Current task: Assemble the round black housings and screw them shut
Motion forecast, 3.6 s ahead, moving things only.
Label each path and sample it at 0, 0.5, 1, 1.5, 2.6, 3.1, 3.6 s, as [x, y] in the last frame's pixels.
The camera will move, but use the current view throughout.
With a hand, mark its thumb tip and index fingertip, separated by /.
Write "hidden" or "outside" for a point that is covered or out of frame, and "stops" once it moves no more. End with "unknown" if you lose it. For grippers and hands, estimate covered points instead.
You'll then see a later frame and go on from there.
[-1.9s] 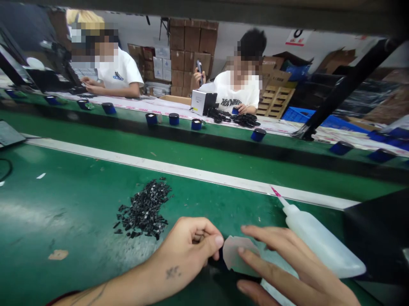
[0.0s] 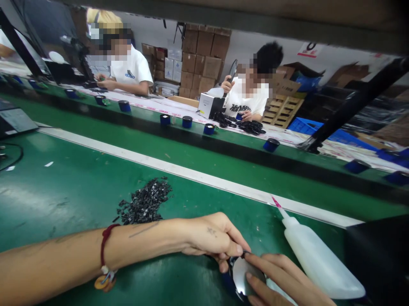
round black housing: [242, 277] [239, 270] [234, 272] [238, 271] hidden hidden [234, 287]
silver notched disc: hidden [240, 274] [240, 272] [247, 272] hidden hidden [238, 285]
left hand: [240, 255]/[254, 259] [249, 264]/[246, 247] [244, 260]/[243, 252] [241, 259]/[247, 274] unknown

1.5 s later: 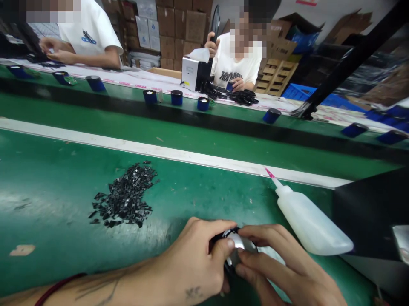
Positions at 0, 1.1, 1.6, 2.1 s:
round black housing: [230, 248] hidden hidden [227, 265]
silver notched disc: [239, 248] hidden hidden [230, 262]

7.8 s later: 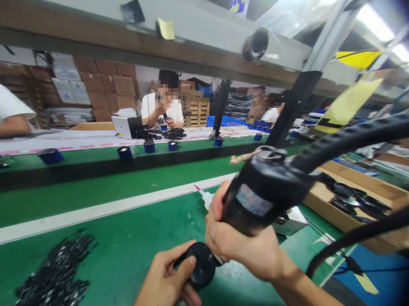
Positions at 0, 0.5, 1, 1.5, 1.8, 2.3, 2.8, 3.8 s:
black electric screwdriver: [249, 204] [235, 207] [224, 208] outside [312, 167] [210, 186] [194, 194] [322, 169]
right hand: [203, 225]/[218, 215] [202, 234]/[209, 216] [196, 235]/[202, 211] [307, 179]/[318, 176] [292, 162]/[302, 163] [176, 194]/[184, 180] [171, 215]/[185, 202] [290, 155]/[303, 160]

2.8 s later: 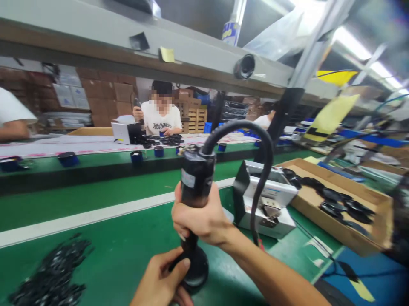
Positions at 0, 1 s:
black electric screwdriver: [193, 196] [307, 175]
right hand: [172, 213]/[185, 202] [279, 162]/[291, 166]

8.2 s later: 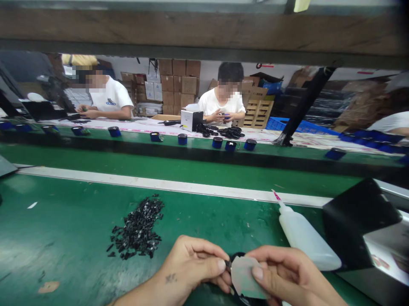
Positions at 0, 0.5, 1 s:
round black housing: [243, 282] [247, 287] [251, 297]
left hand: [233, 262]/[230, 262] [239, 270]/[235, 268] [234, 263]/[233, 264]

